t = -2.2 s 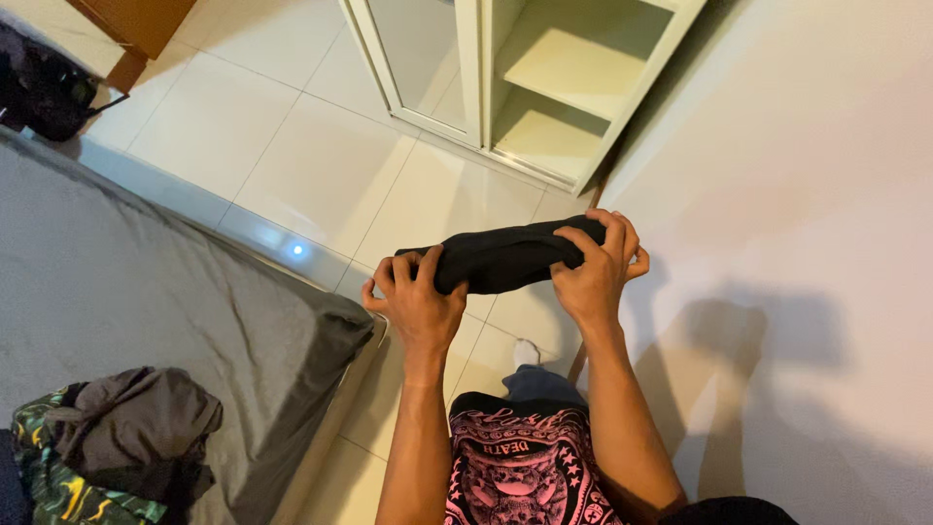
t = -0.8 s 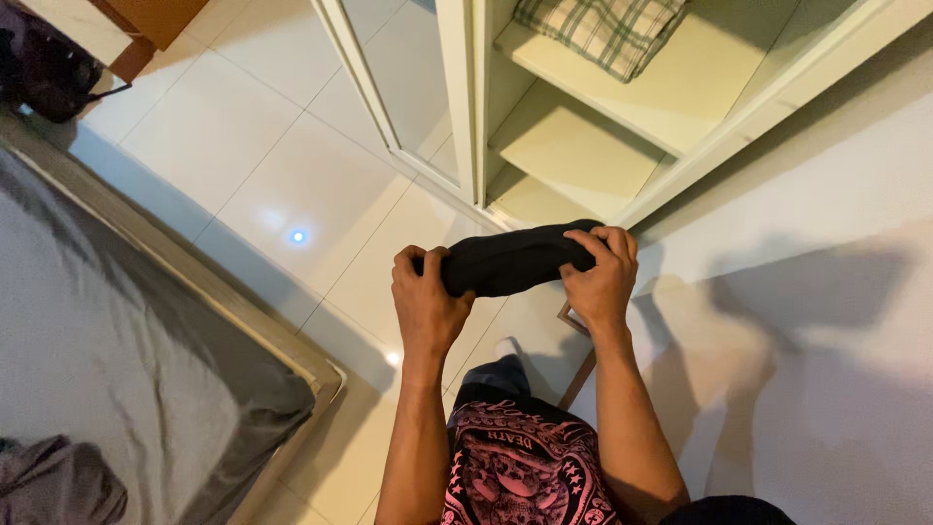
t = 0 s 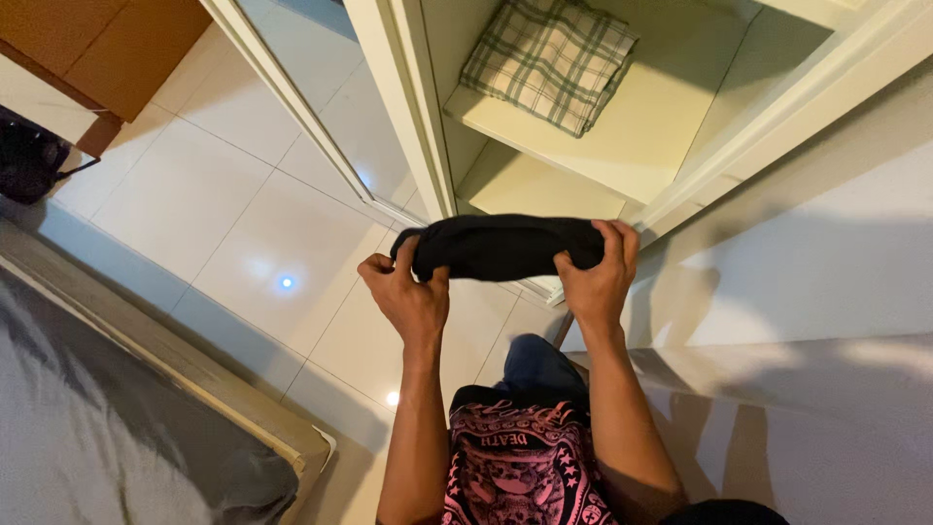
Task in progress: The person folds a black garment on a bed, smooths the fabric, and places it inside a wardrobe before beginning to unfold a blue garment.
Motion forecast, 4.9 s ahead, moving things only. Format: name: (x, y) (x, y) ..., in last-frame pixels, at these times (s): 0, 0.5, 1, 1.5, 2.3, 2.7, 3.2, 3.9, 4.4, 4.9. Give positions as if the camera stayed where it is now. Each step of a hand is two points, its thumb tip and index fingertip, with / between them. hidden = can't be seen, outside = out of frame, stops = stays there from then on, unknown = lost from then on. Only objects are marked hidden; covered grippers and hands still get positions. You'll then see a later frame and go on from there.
folded black garment: (503, 246) (504, 196) (488, 162) (529, 45) outside outside outside outside outside outside
left hand: (440, 270)/(415, 241) (429, 223)/(403, 191) (441, 192)/(404, 153) (458, 63)/(433, 24) outside outside (527, 0)/(494, 24) outside (579, 26)/outside (576, 34)/(571, 3)
right hand: (564, 253)/(594, 222) (566, 215)/(592, 186) (567, 194)/(607, 174) (611, 89)/(657, 76) outside outside (605, 66)/outside (598, 71)/(613, 4) (566, 76)/(586, 10) (578, 81)/(595, 16)

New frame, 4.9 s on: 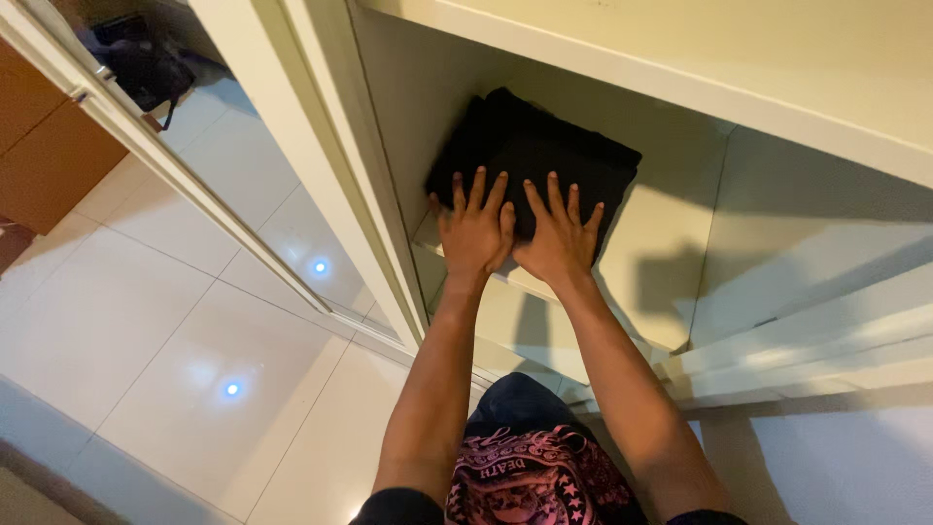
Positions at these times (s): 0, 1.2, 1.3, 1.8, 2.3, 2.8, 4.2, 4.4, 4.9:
folded black garment: (535, 171) (555, 144) (555, 144) (555, 144) (555, 144) hidden hidden hidden hidden
left hand: (509, 204)/(502, 172) (470, 312)/(453, 286) (469, 321)/(451, 295) (444, 397)/(421, 380) (414, 484)/(389, 478) (407, 479)/(387, 488) (263, 507)/outside (250, 511)/outside outside
right hand: (516, 240)/(528, 180) (514, 303)/(531, 270) (512, 307)/(527, 273) (486, 367)/(485, 331) (441, 431)/(423, 397) (417, 412)/(388, 391) (250, 412)/(225, 406) (227, 417)/(205, 412) (175, 465)/(150, 459)

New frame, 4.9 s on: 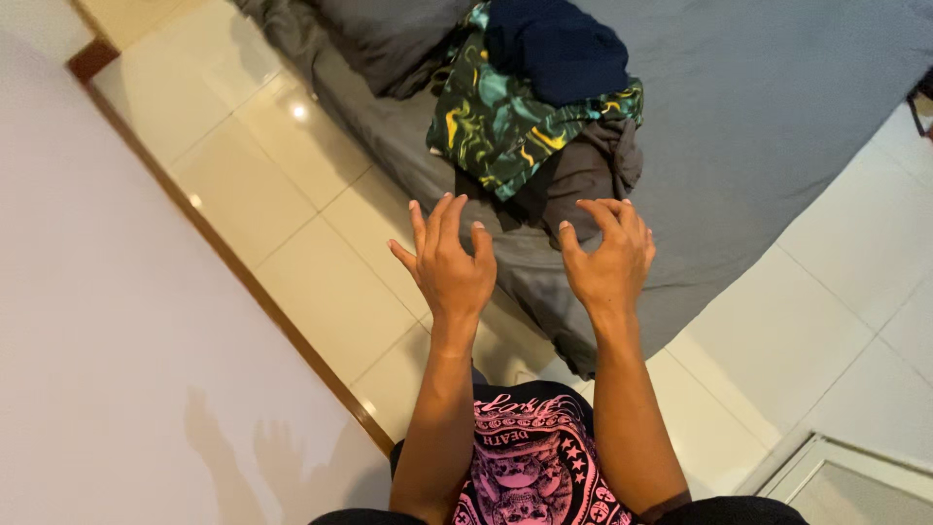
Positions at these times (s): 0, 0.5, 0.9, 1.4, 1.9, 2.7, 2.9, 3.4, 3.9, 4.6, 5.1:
navy blue garment: (557, 50) (557, 50) (557, 50) (557, 50) (557, 50) (609, 75) (609, 64) (596, 31) (588, 52) (379, 77) (147, 38)
left hand: (478, 226)/(463, 199) (455, 211)/(449, 181) (479, 206)/(474, 177) (516, 182)/(511, 154) (548, 165)/(546, 139) (554, 186)/(568, 163) (558, 188)/(561, 172) (540, 192)/(552, 162) (518, 161)/(514, 141) (383, 139)/(364, 119) (261, 124)/(245, 110)
right hand: (565, 226)/(581, 204) (527, 238)/(548, 225) (540, 229)/(560, 217) (570, 203)/(588, 192) (588, 191)/(605, 182) (558, 203)/(577, 181) (570, 190)/(581, 181) (576, 169)/(589, 163) (632, 161)/(647, 169) (524, 120)/(537, 117) (398, 84)/(413, 88)

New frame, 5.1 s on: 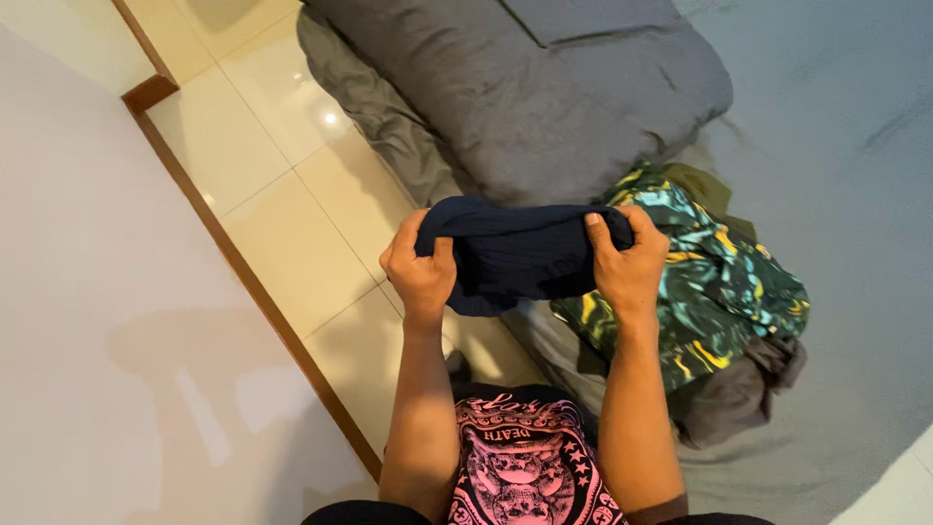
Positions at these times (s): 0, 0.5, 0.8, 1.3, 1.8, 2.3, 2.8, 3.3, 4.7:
navy blue garment: (519, 252) (387, 126) (337, 60) outside outside outside outside outside outside
left hand: (442, 227)/(430, 212) (318, 124)/(308, 103) (275, 66)/(268, 35) outside outside outside outside outside (460, 7)/outside
right hand: (594, 214)/(606, 218) (461, 116)/(466, 107) (407, 51)/(411, 32) outside outside outside outside outside (485, 44)/(491, 40)

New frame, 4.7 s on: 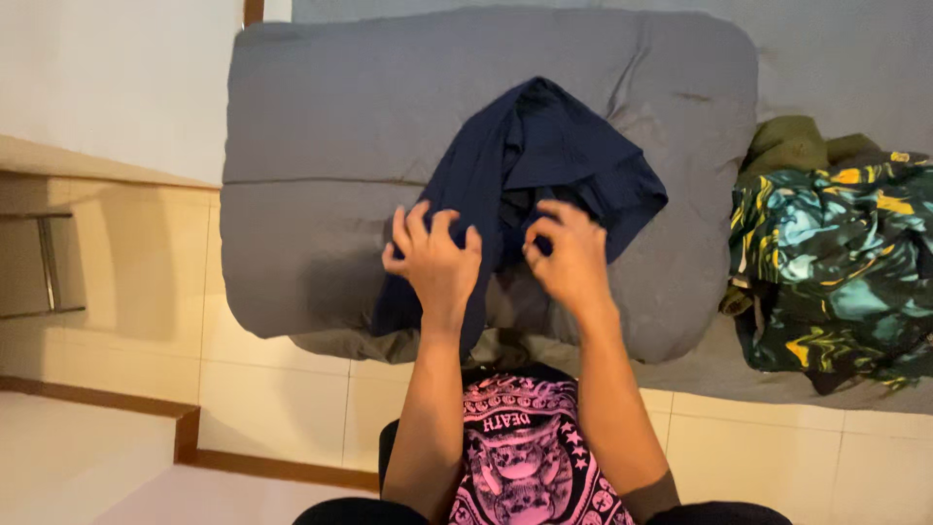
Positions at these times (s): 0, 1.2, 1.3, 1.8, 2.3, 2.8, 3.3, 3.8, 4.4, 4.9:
navy blue garment: (525, 182) (435, 199) (427, 199) (421, 203) (407, 203) (395, 209) (372, 214) (368, 211) (389, 192) (397, 192)
left hand: (469, 232)/(452, 220) (353, 220)/(348, 206) (327, 210)/(327, 201) (313, 197)/(322, 215) (340, 236)/(331, 216) (296, 209)/(284, 197) (236, 209)/(225, 188) (267, 193)/(234, 170) (308, 152)/(254, 111) (302, 138)/(284, 112)
right hand: (529, 248)/(533, 240) (406, 230)/(399, 179) (399, 243)/(383, 187) (370, 272)/(360, 226) (356, 232)/(353, 220) (336, 214)/(341, 206) (374, 200)/(376, 186) (380, 174)/(386, 146) (365, 131)/(370, 76) (372, 120)/(390, 90)

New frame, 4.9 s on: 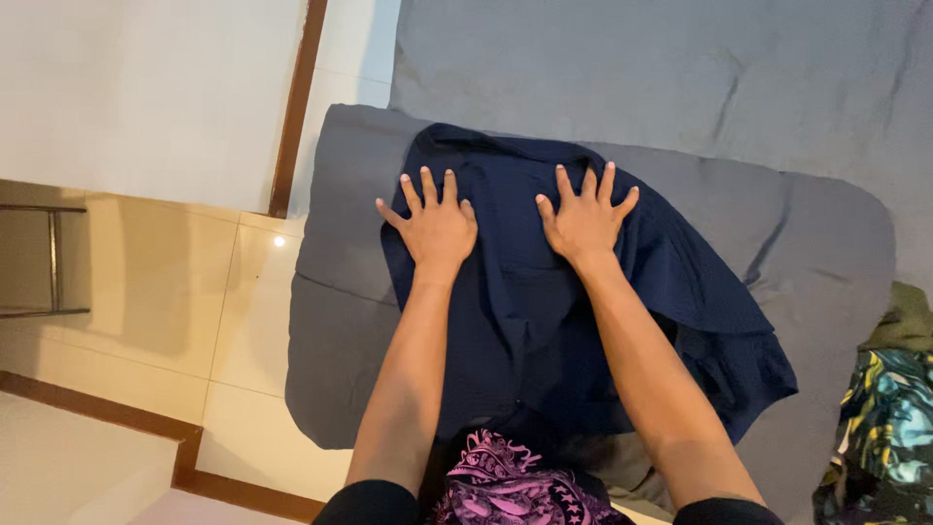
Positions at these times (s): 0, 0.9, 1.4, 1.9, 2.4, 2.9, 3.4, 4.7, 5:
navy blue garment: (557, 280) (555, 264) (557, 271) (564, 281) (569, 284) (564, 278) (562, 277) (584, 286) (586, 282)
left hand: (463, 205)/(446, 172) (483, 349)/(467, 315) (456, 379)/(438, 364) (449, 376)/(434, 368) (377, 378)/(374, 350) (427, 366)/(424, 359) (459, 373)/(460, 365) (559, 393)/(566, 388) (538, 375)/(546, 366)
right hand: (541, 199)/(562, 167) (485, 321)/(497, 287) (467, 368)/(445, 335) (470, 380)/(440, 335) (483, 364)/(462, 339) (475, 358)/(460, 341) (503, 365)/(489, 347) (580, 392)/(583, 377) (593, 399)/(601, 380)

